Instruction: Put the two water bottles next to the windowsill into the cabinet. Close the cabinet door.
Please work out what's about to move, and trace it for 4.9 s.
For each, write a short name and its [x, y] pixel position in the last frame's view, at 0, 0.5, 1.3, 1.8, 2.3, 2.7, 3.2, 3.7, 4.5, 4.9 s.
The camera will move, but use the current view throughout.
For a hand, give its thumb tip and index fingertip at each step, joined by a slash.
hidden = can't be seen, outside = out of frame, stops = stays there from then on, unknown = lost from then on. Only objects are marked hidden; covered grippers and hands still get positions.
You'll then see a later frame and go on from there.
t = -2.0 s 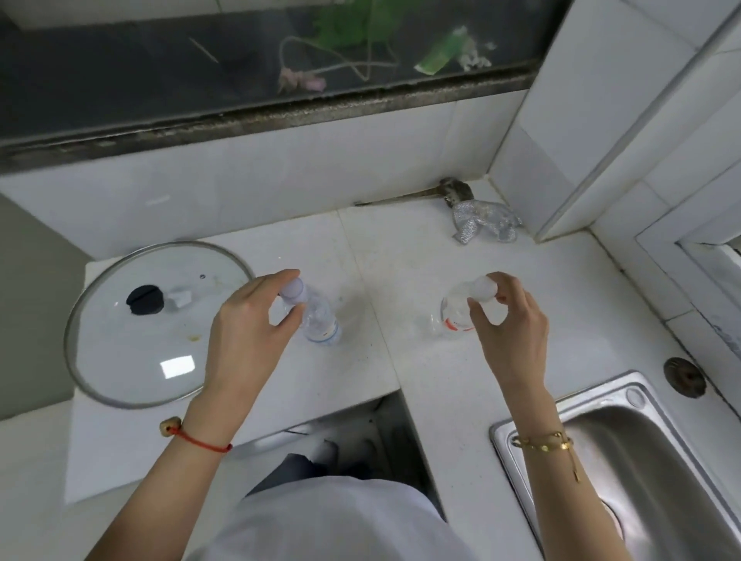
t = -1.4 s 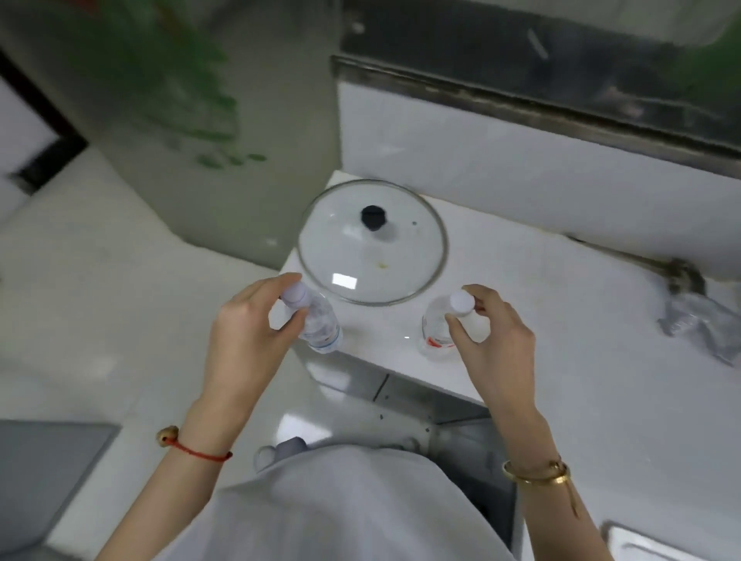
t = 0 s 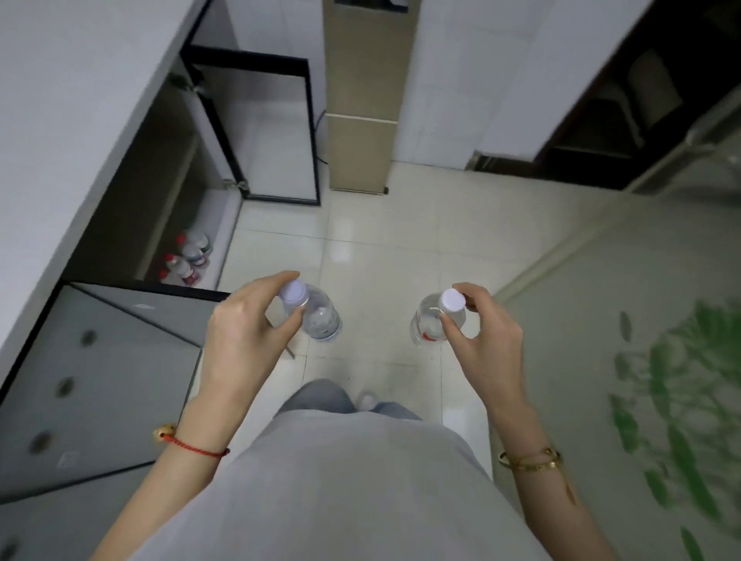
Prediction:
clear water bottle with pale blue cap: [314, 312] [255, 203] [179, 115] [190, 159] [199, 207] [198, 215] stops
water bottle with white cap and red label: [435, 318] [351, 177] [209, 70] [203, 130] [208, 188] [202, 199] [201, 198] [209, 199] stops
gray black-framed cabinet door with white sticker: [156, 312] [156, 312] [156, 312] [156, 312] [156, 312] [156, 312] [156, 312] [156, 312] [156, 312] [216, 324]
left hand: [301, 305]/[295, 277] [242, 176]/[227, 156] [166, 86]/[147, 78] [183, 142]/[170, 141] [193, 197]/[190, 196] [191, 206]/[181, 204] [188, 205]/[178, 203] [199, 230]/[187, 229] [266, 287]/[260, 291] [264, 303]/[257, 320]
right hand: [446, 317]/[453, 295] [353, 159]/[355, 145] [209, 55]/[199, 43] [204, 121]/[194, 114] [206, 182]/[199, 177] [197, 194]/[191, 188] [196, 191]/[187, 184] [198, 192]/[187, 187] [219, 254]/[207, 253] [240, 286]/[229, 287]

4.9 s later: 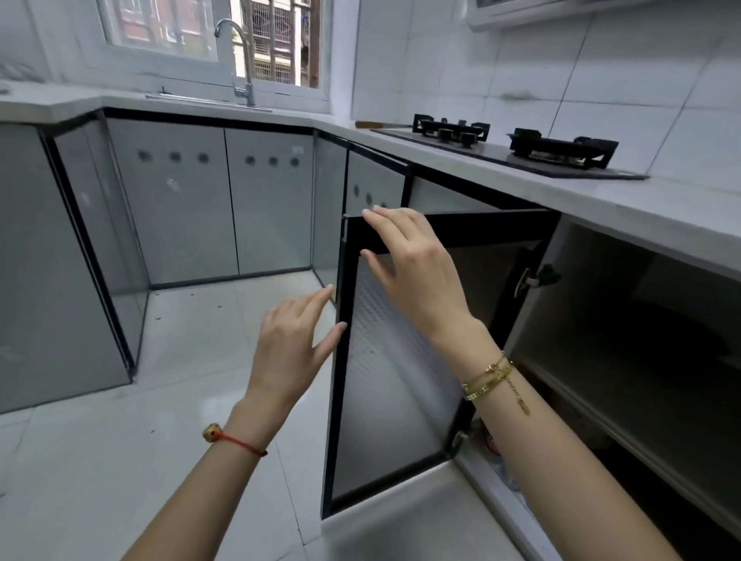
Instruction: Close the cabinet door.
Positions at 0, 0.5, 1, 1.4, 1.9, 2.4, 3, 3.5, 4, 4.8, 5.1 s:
gray black-framed cabinet door with white sticker: [405, 364] [410, 384] [488, 411] [589, 404] [633, 404] [621, 405] [614, 409] stops
left hand: [341, 324]/[329, 290] [362, 359]/[356, 317] [485, 447]/[482, 381] [649, 515]/[650, 441] outside outside outside unknown
right hand: [371, 249]/[375, 212] [388, 264]/[401, 228] [521, 350]/[557, 297] outside outside outside unknown

